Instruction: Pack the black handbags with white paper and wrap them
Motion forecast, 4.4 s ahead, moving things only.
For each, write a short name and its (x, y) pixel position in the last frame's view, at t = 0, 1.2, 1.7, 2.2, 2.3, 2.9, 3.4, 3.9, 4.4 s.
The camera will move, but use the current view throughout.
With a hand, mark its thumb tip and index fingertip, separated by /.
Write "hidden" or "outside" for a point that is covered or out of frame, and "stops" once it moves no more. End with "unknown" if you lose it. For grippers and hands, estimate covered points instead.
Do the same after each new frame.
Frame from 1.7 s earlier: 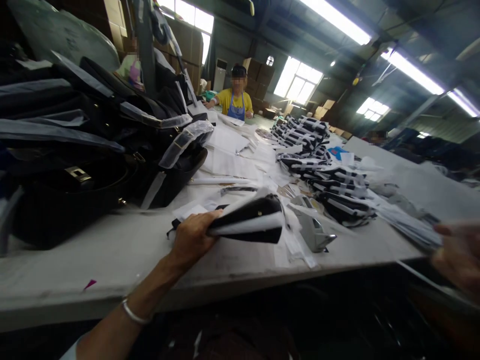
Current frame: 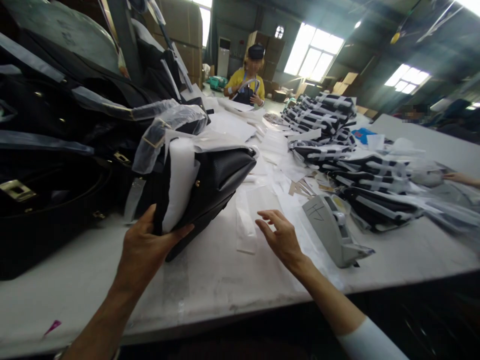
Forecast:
black handbag with white foam padding: (201, 188) (242, 244) (240, 256) (239, 243) (238, 243) (239, 245) (238, 243) (244, 242) (242, 244)
translucent white paper strip: (246, 222) (246, 222) (263, 207) (257, 209) (256, 209) (252, 208) (258, 208) (272, 197) (271, 229)
left hand: (191, 223)/(173, 215) (215, 257)/(223, 241) (234, 279)/(245, 265) (237, 265)/(248, 252) (236, 264)/(248, 251) (237, 269)/(250, 255) (234, 267)/(247, 255) (239, 261)/(253, 249) (237, 267)/(250, 255)
right hand: (259, 218)/(258, 212) outside/(284, 339) (243, 203)/(251, 204) unknown

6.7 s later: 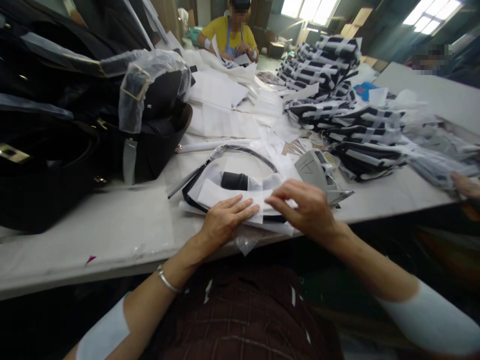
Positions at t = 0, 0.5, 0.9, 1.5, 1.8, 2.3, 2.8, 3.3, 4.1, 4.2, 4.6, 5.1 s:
black handbag with white foam padding: (236, 196) (238, 199) (240, 197) (241, 184) (239, 176) (240, 192) (240, 203) (237, 199) stops
translucent white paper strip: (257, 202) (257, 224) (273, 222) (267, 237) (266, 239) (252, 234) (256, 230) (254, 218) (261, 215) (260, 214) (260, 215) (254, 213)
left hand: (243, 215)/(258, 208) (244, 224)/(258, 213) (248, 218)/(260, 206) (242, 194)/(254, 173) (240, 185)/(249, 162) (245, 201)/(258, 185) (248, 227)/(262, 216) (256, 232)/(259, 227) (254, 222)/(255, 227) (253, 220)/(256, 224) (252, 221)/(257, 222) (249, 226)/(255, 211)
right hand: (261, 205)/(266, 207) (258, 240)/(251, 241) (281, 232)/(277, 231) (276, 274)/(267, 277) (274, 277)/(264, 280) (254, 272)/(245, 275) (266, 258)/(259, 264) (261, 234)/(255, 237) (258, 203)/(253, 192) (258, 199)/(254, 187) (267, 239)/(250, 215) (263, 232)/(250, 238)

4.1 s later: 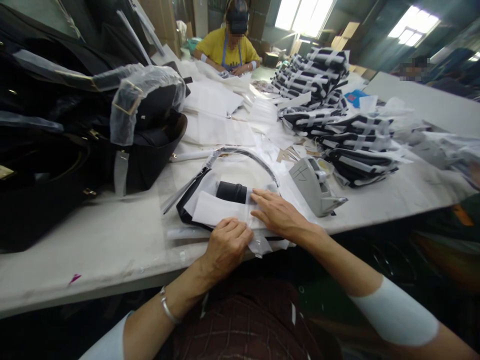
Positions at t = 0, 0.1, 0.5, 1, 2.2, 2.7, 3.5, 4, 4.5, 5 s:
translucent white paper strip: (256, 225) (255, 224) (254, 225) (248, 224) (255, 212) (254, 215) (254, 212) (259, 211) (260, 212) (256, 211)
left hand: (248, 233)/(250, 238) (247, 231)/(250, 235) (246, 232)/(251, 232) (243, 238)/(249, 222) (253, 237)/(261, 229) stops
right hand: (253, 212)/(248, 201) (252, 208)/(248, 195) (261, 251)/(244, 226) (256, 245)/(243, 251) (253, 209)/(258, 213) (252, 206)/(259, 210) (353, 174)/(350, 178) (329, 184)/(332, 187) (348, 201)/(356, 200) (324, 217)/(326, 220)

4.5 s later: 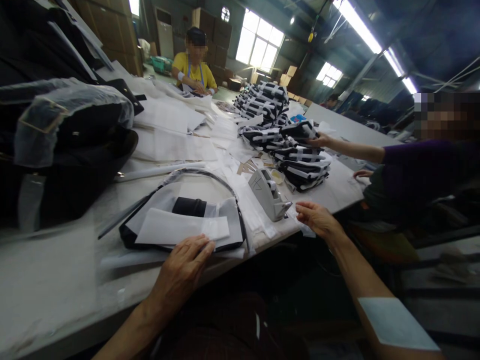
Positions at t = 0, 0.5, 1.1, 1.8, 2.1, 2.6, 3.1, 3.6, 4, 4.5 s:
translucent white paper strip: (214, 227) (210, 227) (208, 228) (209, 225) (204, 218) (209, 218) (207, 217) (205, 212) (203, 215) (204, 218)
left hand: (203, 254)/(215, 245) (203, 256)/(214, 246) (202, 256)/(213, 245) (204, 257)/(213, 246) (201, 260)/(211, 246) (179, 192)/(175, 187) (161, 182)/(162, 175) (143, 226)/(154, 218) (152, 232)/(144, 217) (142, 232)/(149, 221)
right hand: (290, 205)/(296, 203) (270, 222)/(273, 224) (210, 227)/(208, 221) (213, 200)/(213, 186) (199, 254)/(194, 232) (205, 253)/(193, 239) (207, 250)/(195, 237) (181, 249)/(176, 230) (166, 239)/(167, 229) (158, 264)/(156, 237)

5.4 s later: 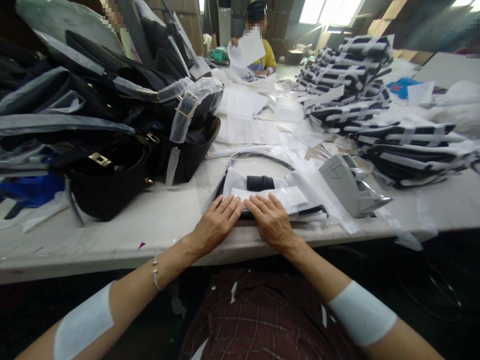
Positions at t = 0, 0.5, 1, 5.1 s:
black handbag with white foam padding: (263, 199) (265, 195) (266, 186) (254, 187)
translucent white paper strip: (287, 196) (289, 193) (292, 184) (279, 187)
left hand: (234, 215)/(245, 205) (236, 208)/(247, 199) (242, 201)/(252, 193) (241, 205)/(248, 195)
right hand: (256, 212)/(244, 201) (244, 220)/(246, 197) (253, 200)/(250, 192) unknown

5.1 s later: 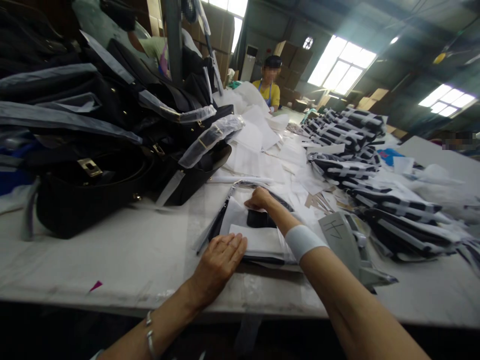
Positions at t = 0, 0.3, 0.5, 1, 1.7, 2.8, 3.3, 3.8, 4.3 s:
black handbag with white foam padding: (257, 234) (256, 235) (257, 237) (258, 239) (269, 251) (272, 255) (271, 256) (270, 256) (264, 250)
translucent white paper strip: (285, 243) (284, 239) (286, 241) (288, 250) (295, 255) (298, 263) (298, 264) (298, 259) hidden
translucent white paper strip: hidden (255, 205) (257, 199) (257, 217) (254, 264) (247, 293) (250, 287) (252, 265) (253, 250)
left hand: (238, 254)/(248, 242) (234, 253)/(244, 242) (234, 253)/(245, 242) (234, 255)/(245, 244) (241, 269)/(254, 257) (253, 269)/(254, 268) (248, 269)/(249, 268) (244, 273)/(250, 274) (249, 258)/(246, 266)

